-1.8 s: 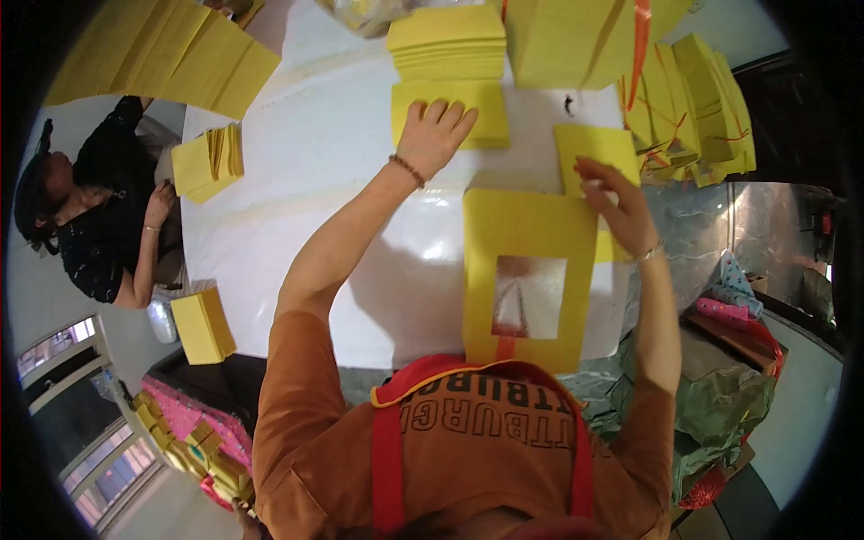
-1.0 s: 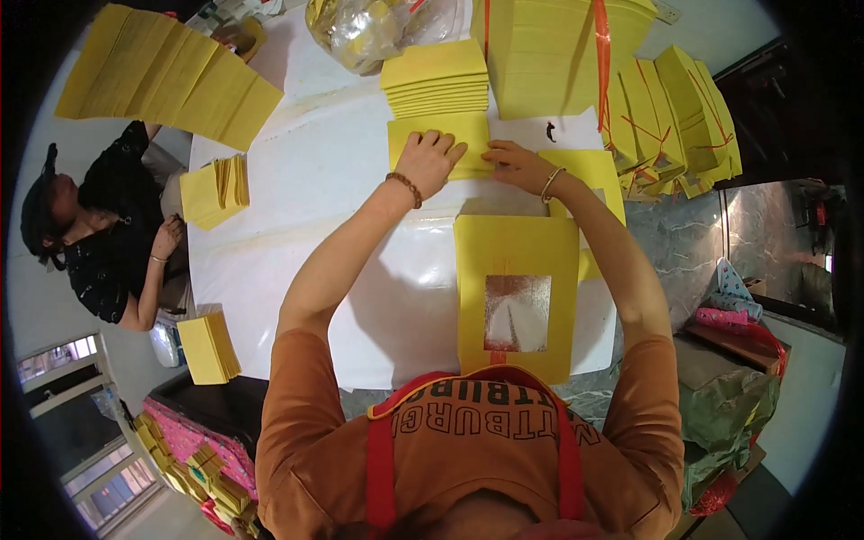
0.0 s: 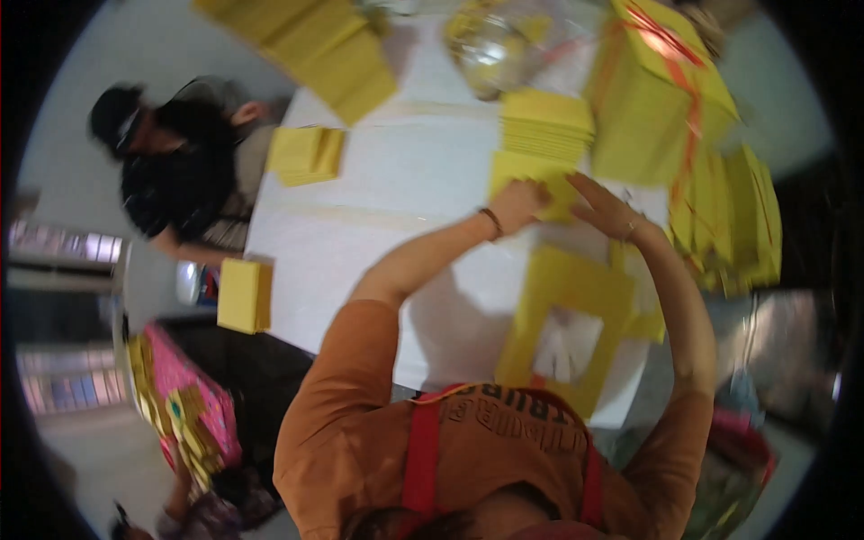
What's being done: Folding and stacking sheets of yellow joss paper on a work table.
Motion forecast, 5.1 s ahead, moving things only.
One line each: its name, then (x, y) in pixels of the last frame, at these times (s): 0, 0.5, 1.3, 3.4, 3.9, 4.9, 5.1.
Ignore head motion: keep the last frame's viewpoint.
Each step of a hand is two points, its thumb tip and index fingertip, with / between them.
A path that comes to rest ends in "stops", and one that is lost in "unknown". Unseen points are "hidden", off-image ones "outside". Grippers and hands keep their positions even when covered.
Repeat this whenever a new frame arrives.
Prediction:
bunch of yellow joss paper sheets: hidden (564, 331) (565, 328) (571, 320) (569, 318) (573, 302) (578, 303)
left hand: (534, 223)/(546, 198) (540, 217)/(545, 190) (519, 397)/(551, 365) (529, 338)/(537, 318) (530, 330)/(540, 321) (532, 296)/(523, 265) (568, 308)/(581, 272)
right hand: (573, 214)/(568, 180) (568, 364)/(572, 334) (564, 359)/(558, 337) (588, 371)/(590, 326) (597, 356)/(596, 341) (601, 326)/(616, 305) (600, 326)/(614, 305)

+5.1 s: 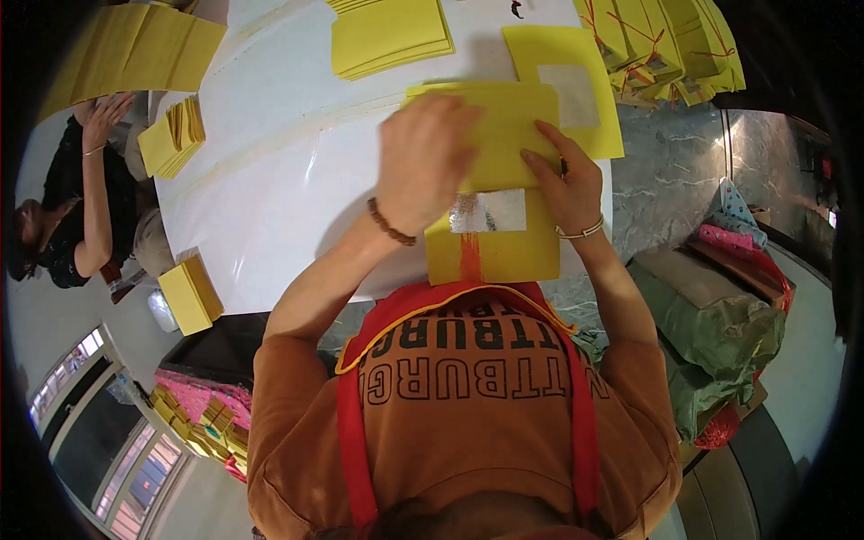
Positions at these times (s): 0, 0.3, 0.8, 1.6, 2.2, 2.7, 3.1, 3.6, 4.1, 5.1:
stack of folded yellow joss paper: (390, 36) (390, 36) (390, 36) (390, 36) (390, 36) (390, 36) (387, 35) (389, 34) (392, 33) (414, 51)
bunch of yellow joss paper sheets: (486, 138) (479, 139) (478, 139) (486, 132) (376, 13) (395, 31) (394, 31) (395, 32) hidden hidden
left hand: (469, 147)/(461, 98) (504, 176)/(519, 126) (466, 144)/(471, 97) (486, 167)/(495, 128) (356, 39)/(365, 4) (384, 57)/(396, 25) (408, 67)/(402, 28) (397, 77)/(400, 33) (375, 35)/(368, 45) (389, 85)/(372, 55)
right hand: (528, 157)/(538, 127) (529, 158)/(540, 129) (481, 178)/(475, 119) (522, 154)/(512, 76) (569, 36)/(554, 21) (445, 23)/(449, 15) (439, 32)/(443, 17) (441, 59)/(438, 22) (447, 58)/(441, 15) (449, 80)/(445, 34)

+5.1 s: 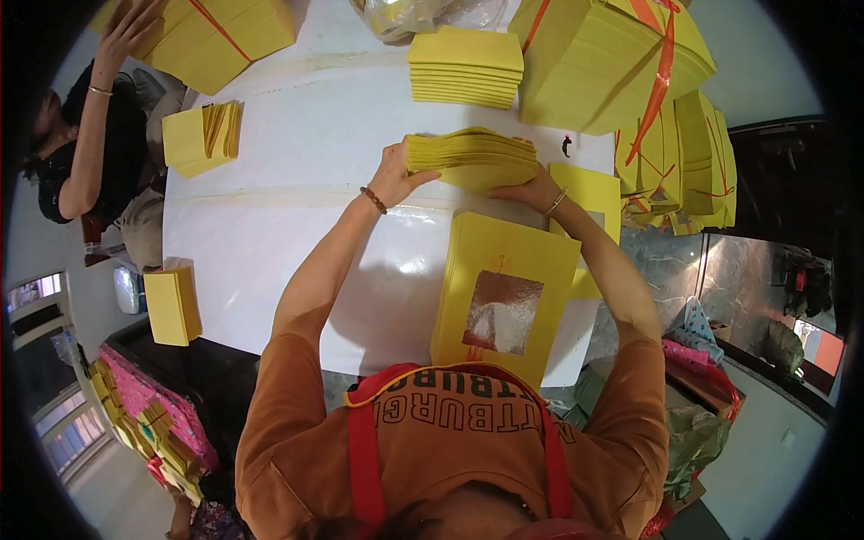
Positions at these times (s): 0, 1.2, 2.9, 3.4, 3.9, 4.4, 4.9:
stack of folded yellow joss paper: (471, 158) (454, 133) (465, 152) stops
stack of flat yellow joss paper with silver foil: (504, 300) (504, 300) (504, 300) (504, 300) (504, 293) (504, 292) (497, 275)
left hand: (434, 178)/(429, 142) (462, 175)/(470, 132) (438, 289)/(443, 268) (464, 350)/(472, 329) (456, 366)/(473, 324) (427, 314)/(423, 268) (431, 297)/(439, 263)
right hand: (491, 197)/(500, 147) (485, 171)/(488, 121) outside (502, 337)/(503, 313) (502, 338)/(500, 313) (570, 314)/(576, 277) (553, 309)/(538, 281)

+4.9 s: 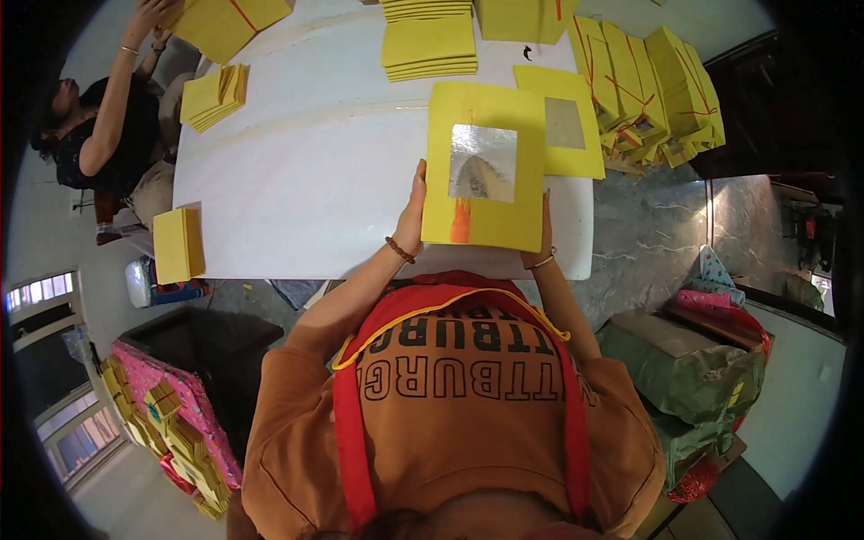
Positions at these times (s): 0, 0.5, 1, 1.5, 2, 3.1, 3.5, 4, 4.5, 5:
stack of flat yellow joss paper with silver foil: (483, 165) (482, 207) stops
left hand: (418, 175)/(426, 161) (461, 211)/(458, 160) (465, 250)/(488, 189) (467, 197)/(461, 196) (458, 182)/(455, 193) (460, 237)/(491, 217) (458, 231)/(470, 212) (446, 195)/(451, 148) (449, 180)/(461, 169) (443, 203)/(456, 189)
right hand: (546, 196)/(528, 178) (497, 202)/(490, 170) (491, 203)/(491, 179) (497, 195)/(483, 179) (525, 168)/(501, 181) (526, 219)/(501, 186) (550, 205)/(501, 170) (517, 185)/(506, 159) (517, 197)/(507, 171) (530, 215)/(517, 199)

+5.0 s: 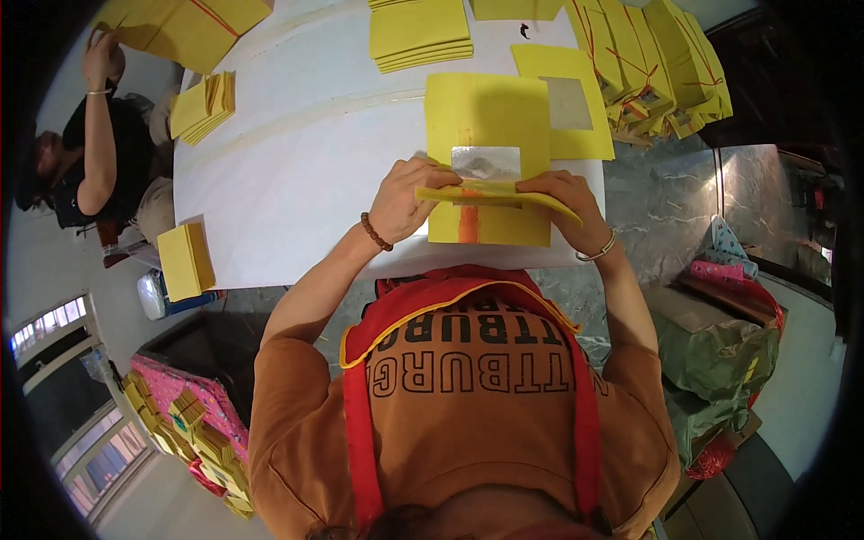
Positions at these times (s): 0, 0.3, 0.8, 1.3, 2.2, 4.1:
bunch of yellow joss paper sheets: (487, 165) (487, 141) (487, 135) (488, 134) (487, 125) (423, 29)
left hand: (447, 199)/(459, 184) (448, 179)/(447, 167) (443, 169)/(412, 130) (444, 157)/(428, 116) (490, 171)/(501, 131) (420, 47)/(438, 23)
right hand: (539, 206)/(524, 190) (531, 176)/(532, 151) (530, 177)/(534, 147) (529, 175)/(533, 146) (492, 180)/(495, 123) (561, 140)/(547, 118)

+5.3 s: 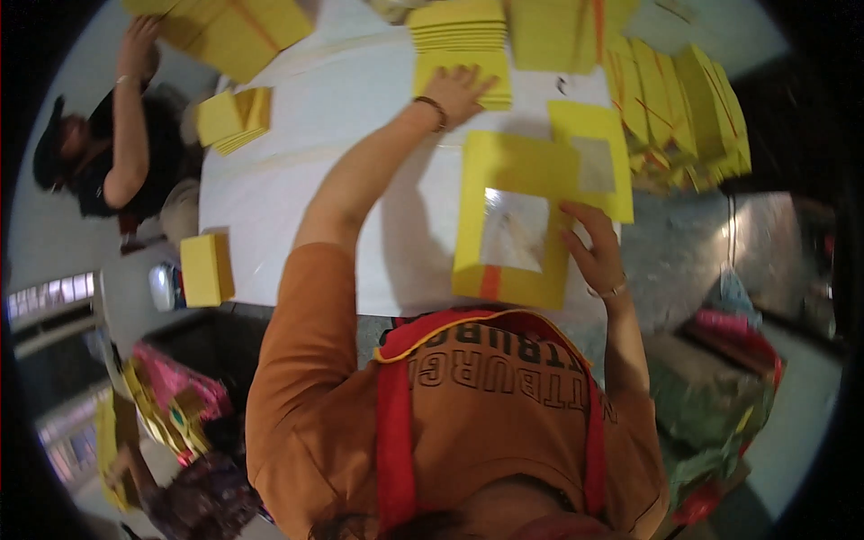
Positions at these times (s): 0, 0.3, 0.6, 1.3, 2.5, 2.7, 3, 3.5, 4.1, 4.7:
stack of folded yellow joss paper: (462, 81) (469, 172) stops
bunch of yellow joss paper sheets: (462, 73) (476, 84) (476, 84) hidden hidden hidden hidden hidden hidden hidden
left hand: (479, 107)/(494, 79) (481, 118)/(491, 93) (488, 296)/(506, 268) (490, 282)/(491, 275) (476, 300)/(505, 279) (471, 303)/(504, 276) (478, 298)/(491, 281) (475, 283)/(475, 278) (472, 285)/(467, 280) (469, 283)/(463, 279)
right hand: (566, 233)/(566, 207) (553, 262)/(554, 237) (539, 272)/(540, 253) (533, 275)/(530, 249) (542, 277)/(538, 258) stops

